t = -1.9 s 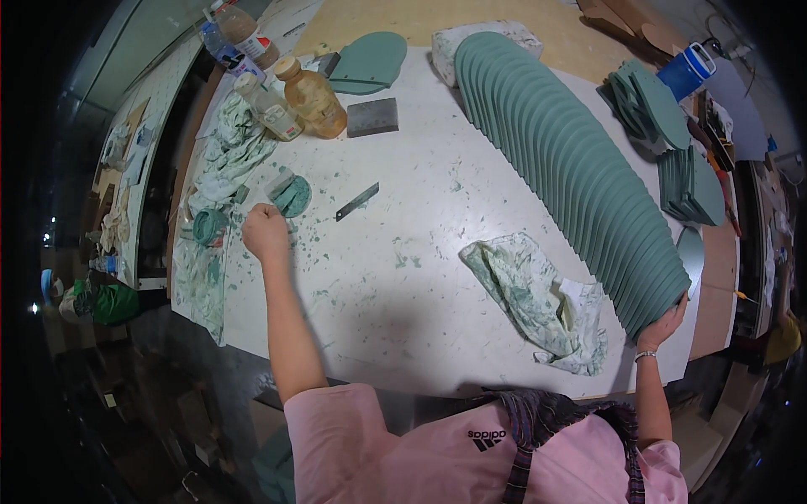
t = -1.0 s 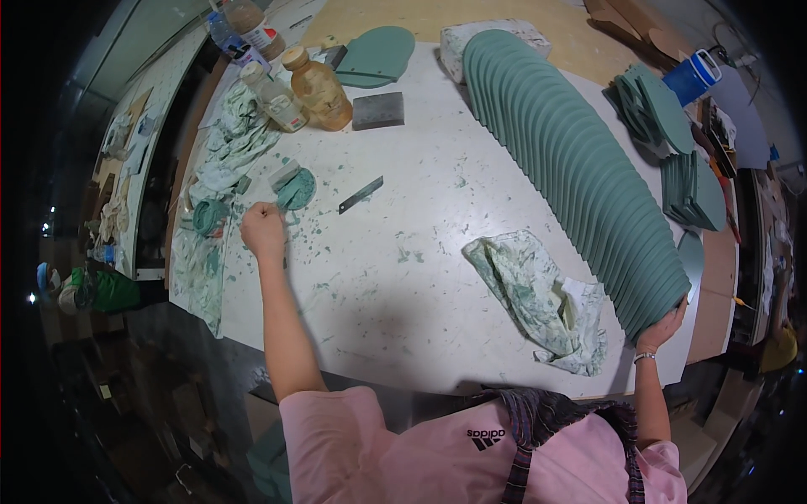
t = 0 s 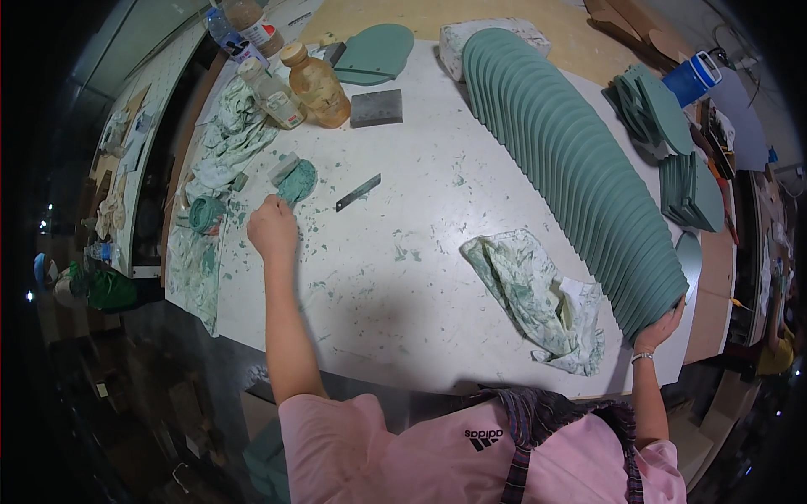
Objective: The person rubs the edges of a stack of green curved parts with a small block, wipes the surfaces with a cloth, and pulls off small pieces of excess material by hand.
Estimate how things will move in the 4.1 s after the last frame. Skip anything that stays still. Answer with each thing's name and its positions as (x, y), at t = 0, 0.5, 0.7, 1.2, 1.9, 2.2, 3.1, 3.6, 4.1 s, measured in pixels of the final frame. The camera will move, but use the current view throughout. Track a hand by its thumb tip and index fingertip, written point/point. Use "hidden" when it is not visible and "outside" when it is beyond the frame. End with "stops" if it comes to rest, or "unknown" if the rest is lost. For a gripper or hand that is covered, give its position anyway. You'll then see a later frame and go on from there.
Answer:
putty-coated scraper blade: (282, 198) (286, 200) (284, 204) (293, 204) (582, 244) (584, 262) (599, 258) (588, 257) (562, 255)
long stack of green curved parts: (581, 176) (579, 175) (578, 174) (574, 182) (615, 225) (629, 238) (632, 248) (639, 241) (631, 231)
left hand: (281, 202)/(281, 208) (278, 204)/(283, 208) (278, 206)/(282, 209) (279, 204)/(284, 208) (568, 252)/(574, 252) (573, 271)/(578, 272) (591, 263)/(596, 262) (579, 263)/(585, 263) (551, 262)/(561, 259)

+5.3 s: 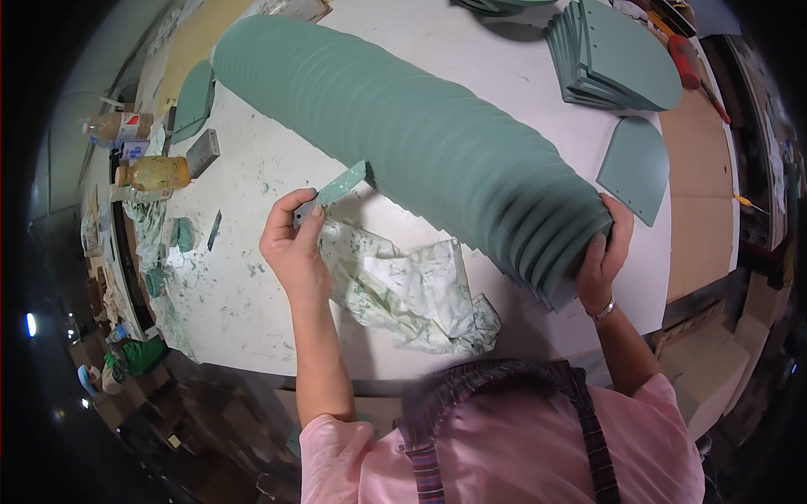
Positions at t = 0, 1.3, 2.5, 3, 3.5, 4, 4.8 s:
putty-coated scraper blade: (335, 189) (348, 180) (326, 127) (332, 122) (364, 102) (388, 87) (400, 76)
left hand: (318, 207)/(310, 190) (314, 188)/(315, 180) (292, 132)/(294, 126) (296, 125)/(297, 120) (326, 97)/(328, 91) (346, 80)/(350, 74) (357, 71)/(362, 66)

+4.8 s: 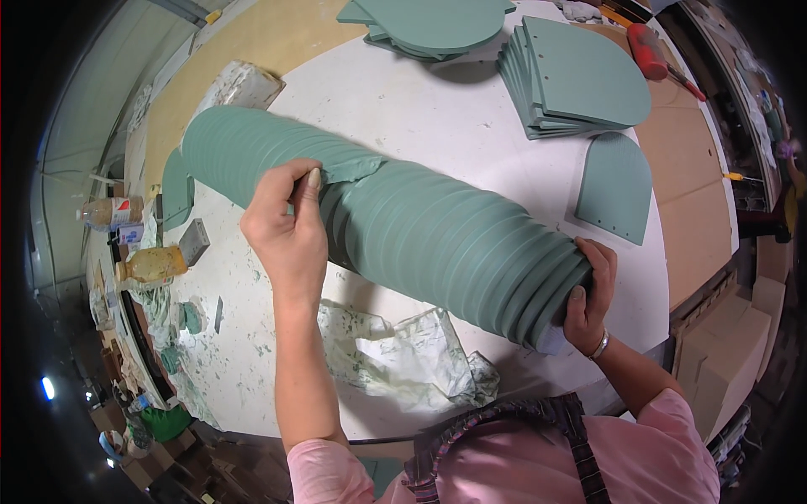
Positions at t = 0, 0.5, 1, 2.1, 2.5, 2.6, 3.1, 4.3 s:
putty-coated scraper blade: (349, 170) (288, 215) (281, 255) (300, 245) (340, 283) (341, 286) (338, 273) (276, 228)
long stack of green curved parts: (388, 217) (387, 216) (379, 208) (388, 191) stops
left hand: (308, 174)/(312, 168) (265, 237)/(267, 219) (276, 278)/(280, 272) (286, 267)/(294, 270) (319, 305)/(321, 305) (326, 305)/(327, 306) (324, 297)/(324, 299) (258, 248)/(259, 248)

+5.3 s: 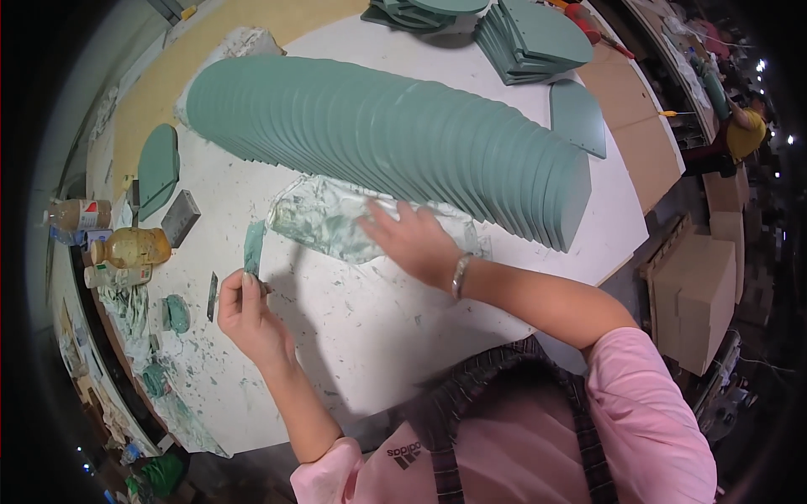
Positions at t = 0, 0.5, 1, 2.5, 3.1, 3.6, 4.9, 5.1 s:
putty-coated scraper blade: (253, 248) (270, 250) (294, 236) (345, 101) (338, 92) (338, 80) (355, 71) (353, 71)
long stack of green curved parts: (391, 135) (391, 135) (391, 135) (384, 157) stops
green-stained white cloth: (359, 224) (404, 242) (586, 332) (581, 252) stops
left hand: (247, 277)/(251, 273) (263, 276)/(268, 273) (283, 259)/(289, 256) (320, 108)/(319, 117) (313, 100)/(311, 108) (314, 85)/(309, 92) (330, 69)/(322, 74) (329, 68)/(322, 75)
right hand: (396, 246)/(366, 226) (422, 269)/(420, 258) (579, 342)/(590, 335) (580, 250)/(587, 230) stops

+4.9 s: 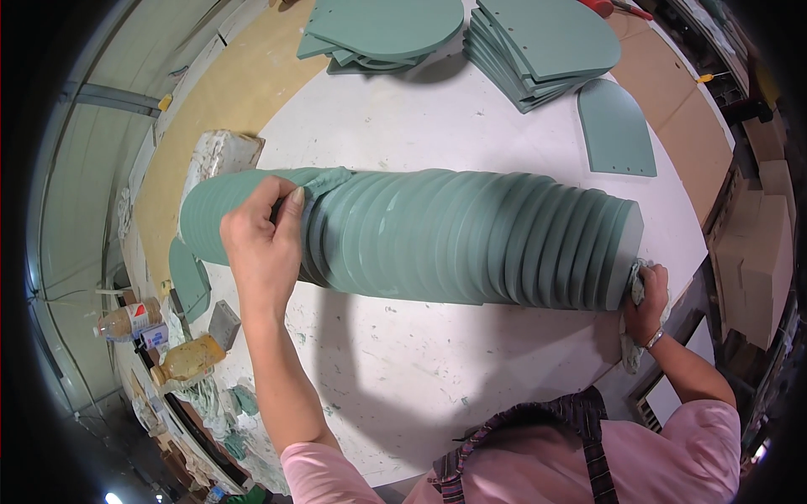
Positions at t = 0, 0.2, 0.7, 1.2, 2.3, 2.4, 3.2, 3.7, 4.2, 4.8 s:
putty-coated scraper blade: (324, 183) (322, 184) (329, 179) (324, 189) (255, 242) (251, 226) (249, 198) (257, 257) (275, 280) (276, 271)
long stack of green curved parts: (410, 236) (407, 236) (408, 237) (408, 238) (396, 236) (393, 239) (388, 237) (381, 234) (369, 232) (364, 228)
green-stained white cloth: (634, 309) (633, 308) (634, 307) (633, 308) (635, 295) (632, 293) (635, 292) (636, 290) stops
left hand: (294, 195)/(289, 203) (293, 193)/(289, 204) (303, 191)/(299, 200) (297, 201)/(293, 210) (242, 263)/(247, 272) (234, 245)/(237, 256) (232, 216)/(227, 224) (242, 278)/(248, 284) (267, 303)/(276, 306) (267, 294)/(276, 297)

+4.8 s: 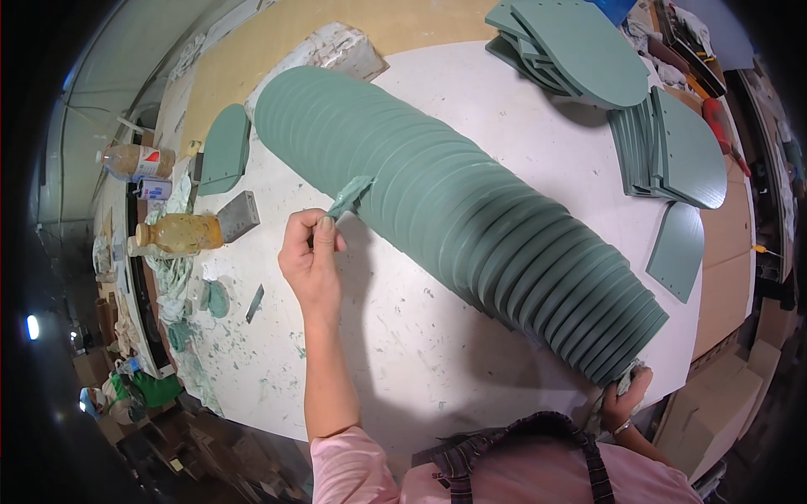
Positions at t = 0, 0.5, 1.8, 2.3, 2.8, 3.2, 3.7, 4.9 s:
putty-coated scraper blade: (348, 198) (349, 210) (377, 230) (388, 259) (363, 250) (322, 209) (298, 179) (316, 118)
long stack of green curved parts: (458, 208) hidden (462, 206) (464, 202) (468, 195) (475, 193) (482, 192) (472, 200)
green-stained white cloth: (623, 383) hidden (622, 384) (624, 383) (621, 384) (595, 397) stops
left hand: (326, 216)/(332, 224) (326, 226)/(331, 233) (360, 249)/(362, 253) (371, 277)/(376, 280) (356, 272)/(364, 273) (312, 230)/(322, 232) (282, 197)/(291, 201) (292, 127)/(289, 133)

